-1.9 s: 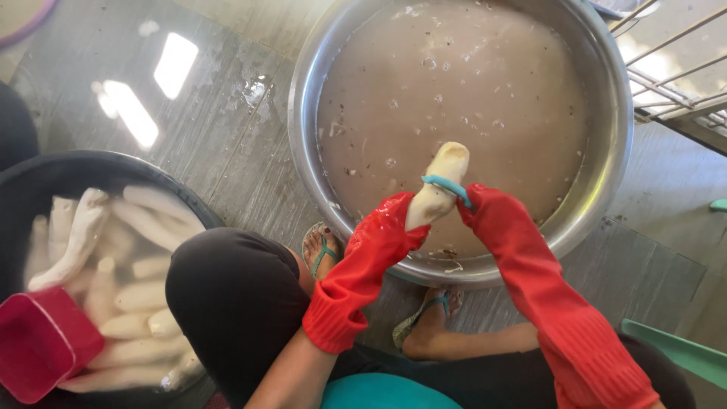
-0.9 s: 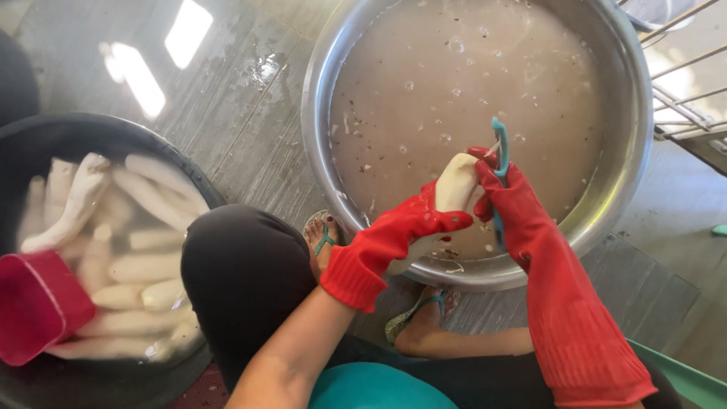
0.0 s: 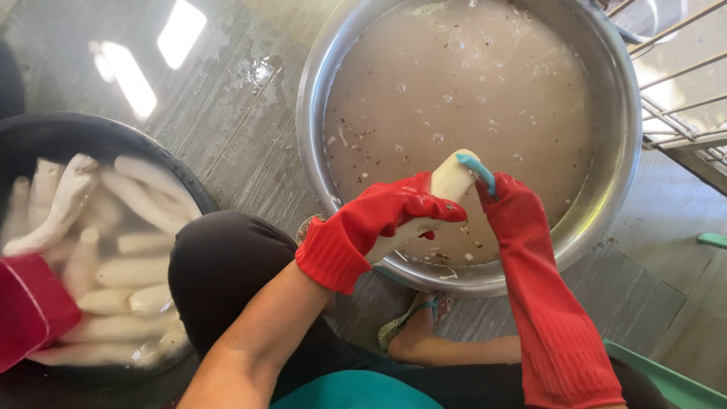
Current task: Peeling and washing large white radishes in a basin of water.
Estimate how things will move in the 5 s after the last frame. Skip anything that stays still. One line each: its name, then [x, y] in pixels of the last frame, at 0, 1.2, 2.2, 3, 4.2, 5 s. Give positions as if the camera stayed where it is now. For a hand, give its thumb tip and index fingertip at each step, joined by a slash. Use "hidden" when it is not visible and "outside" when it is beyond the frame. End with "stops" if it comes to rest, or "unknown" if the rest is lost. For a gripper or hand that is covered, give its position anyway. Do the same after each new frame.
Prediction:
peeled white radish: [427, 204] [429, 208] [426, 212] [423, 215] [440, 171] [433, 223]
teal vegetable peeler: [487, 180] [487, 182] [486, 181] [492, 184] [486, 162] [501, 183]
left hand: [468, 207]/[440, 199] [453, 227]/[443, 218] [450, 230]/[449, 197] [457, 223]/[451, 213] [466, 207]/[432, 181] [459, 255]/[441, 217]
right hand: [479, 179]/[485, 192] [484, 185]/[496, 191] [477, 186]/[494, 193] [486, 186]/[491, 201] [471, 172]/[476, 170] [479, 188]/[484, 192]

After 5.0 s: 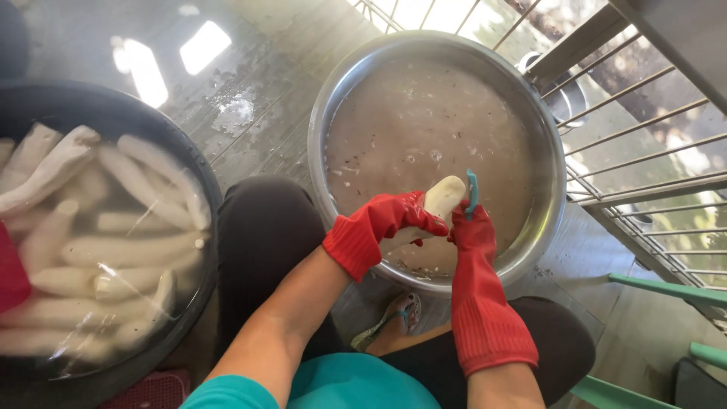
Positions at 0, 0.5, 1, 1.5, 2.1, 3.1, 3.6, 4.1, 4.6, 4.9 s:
peeled white radish: [426, 214] [420, 230] [435, 216] [423, 218] [382, 202] [398, 218] [394, 217] [412, 215] [418, 215] [428, 214]
teal vegetable peeler: [471, 202] [452, 220] [458, 236] [447, 225] [421, 213] [440, 244] [408, 233] [455, 212] [458, 212] [472, 209]
left hand: [448, 234]/[429, 215] [425, 265]/[409, 236] [410, 231]/[392, 230] [428, 237]/[415, 228] [402, 194]/[385, 207] [393, 190]/[398, 211] [389, 190]/[395, 215] [416, 213]/[413, 214] [423, 220]/[419, 216] [425, 221]/[424, 215]
right hand: [455, 204]/[457, 210] [439, 221]/[437, 231] [439, 235]/[445, 226] [439, 221]/[437, 217] [413, 223]/[421, 220] [429, 224]/[423, 229] [406, 237]/[410, 241] [442, 219]/[439, 225] [447, 219]/[445, 221] [461, 217]/[457, 224]

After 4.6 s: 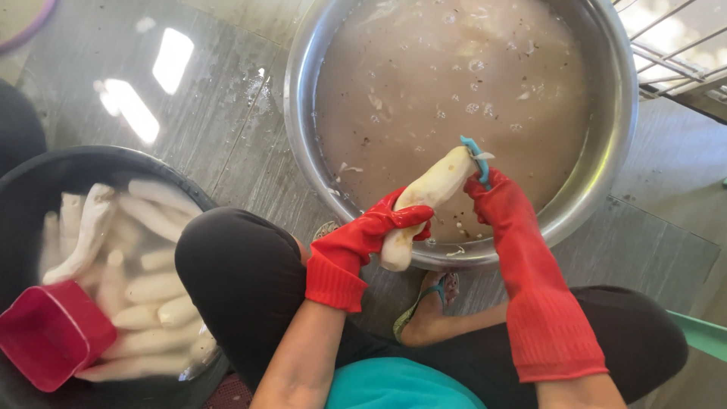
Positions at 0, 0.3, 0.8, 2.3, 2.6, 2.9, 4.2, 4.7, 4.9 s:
peeled white radish: [424, 200] [432, 200] [427, 196] [402, 182] [401, 182] [401, 179] [394, 188] [388, 187] [387, 187]
teal vegetable peeler: [484, 172] [501, 163] [493, 163] [454, 171] [447, 170] [464, 167] [449, 204] [421, 201] [421, 202]
left hand: [428, 208]/[429, 197] [427, 215]/[430, 200] [428, 212]/[430, 197] [388, 179]/[411, 189] [376, 179]/[406, 185] [377, 176]/[407, 181] [401, 175]/[399, 180] [411, 173]/[408, 175] [385, 168]/[386, 177]
right hand: [472, 183]/[471, 185] [488, 178]/[486, 186] [477, 177]/[480, 188] [445, 179]/[442, 187] [438, 176]/[439, 188] [447, 179]/[442, 181] [430, 190]/[433, 193] [414, 216]/[421, 220] [417, 211]/[425, 224]

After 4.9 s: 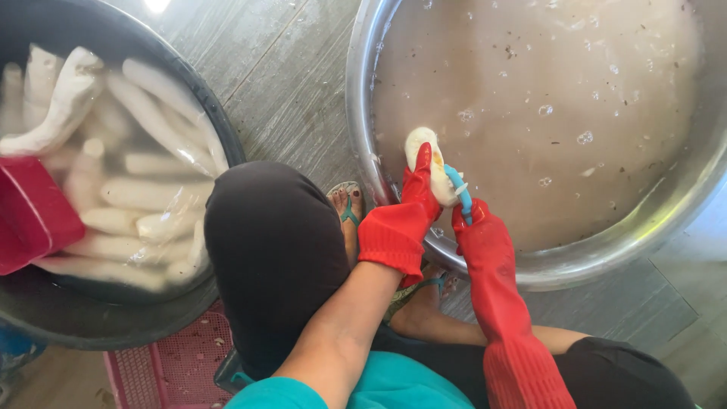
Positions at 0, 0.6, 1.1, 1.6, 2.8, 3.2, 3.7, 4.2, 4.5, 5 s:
peeled white radish: [435, 169] [448, 166] [457, 174] [459, 184] [463, 164] [460, 156] [462, 158] [470, 161] [470, 167] [473, 169]
teal vegetable peeler: [465, 198] [481, 191] [487, 195] [482, 198] [491, 213] [472, 206] [484, 203] [481, 201] [494, 211] [494, 205]
left hand: [444, 149]/[435, 156] [455, 188]/[443, 158] [457, 202]/[472, 165] [466, 196]/[458, 174] [454, 159]/[447, 160] [451, 149]/[447, 155] [454, 155]/[455, 157] [474, 159]/[468, 157] [482, 191]/[467, 165] [472, 162]/[462, 159]
right hand: [458, 206]/[459, 221] [465, 205]/[469, 213] [468, 207]/[465, 213] [465, 209]/[467, 220] [482, 221]/[495, 242] [465, 214]/[464, 232] [476, 217]/[475, 233] [477, 208]/[472, 230] [485, 203]/[469, 224] [490, 213]/[494, 235]

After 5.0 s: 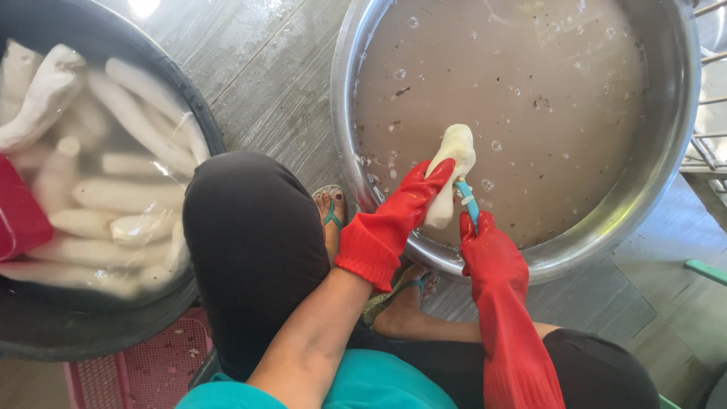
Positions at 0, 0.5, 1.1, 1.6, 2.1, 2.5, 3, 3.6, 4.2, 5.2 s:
peeled white radish: [451, 174] [445, 197] [460, 187] [464, 190] [463, 177] [459, 172] [475, 168] [476, 160] [483, 159] [477, 164]
teal vegetable peeler: [471, 208] [507, 211] [488, 221] [485, 226] [476, 221] [487, 219] [489, 227] [488, 213] [504, 232] [490, 218]
left hand: [451, 166]/[441, 165] [449, 169]/[445, 188] [456, 163]/[457, 191] [461, 164]/[461, 192] [457, 157]/[464, 186] [451, 154]/[464, 176] [461, 161]/[463, 169] [477, 156]/[476, 154] [477, 161]/[475, 151] [492, 194]/[480, 161]
right hand: [468, 215]/[471, 237] [499, 221]/[506, 240] [483, 232]/[494, 249] [485, 240]/[496, 250] [470, 230]/[464, 248] [474, 218]/[458, 234] [484, 233]/[472, 255] [481, 221]/[454, 236] [497, 221]/[464, 234] [486, 215]/[459, 234]

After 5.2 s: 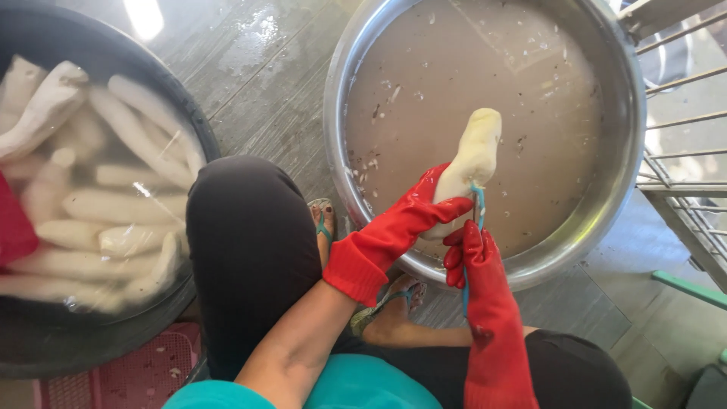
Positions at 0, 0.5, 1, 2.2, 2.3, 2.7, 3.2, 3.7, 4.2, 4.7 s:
peeled white radish: [465, 174] [477, 173] [465, 179] [447, 170] [458, 188] [455, 196] [435, 190] [418, 177] [421, 179] [425, 173]
teal vegetable peeler: [477, 225] [487, 225] [472, 228] [470, 192] [481, 189] [494, 202] [486, 203] [438, 193] [415, 190] [465, 195]
left hand: [479, 200]/[467, 172] [481, 210]/[467, 170] [477, 199]/[468, 174] [428, 222]/[417, 198] [436, 234]/[425, 206] [449, 232]/[434, 191] [415, 159]/[400, 161] [409, 175]/[394, 161] [411, 174]/[391, 162] [412, 173]/[397, 157]
right hand: [474, 221]/[449, 241] [479, 228]/[456, 245] [471, 221]/[445, 241] [469, 176]/[471, 173] [474, 171]/[487, 169] [497, 177]/[494, 168] [499, 183]/[495, 174] [422, 196]/[432, 205] [411, 199]/[415, 205] [448, 198]/[456, 202]

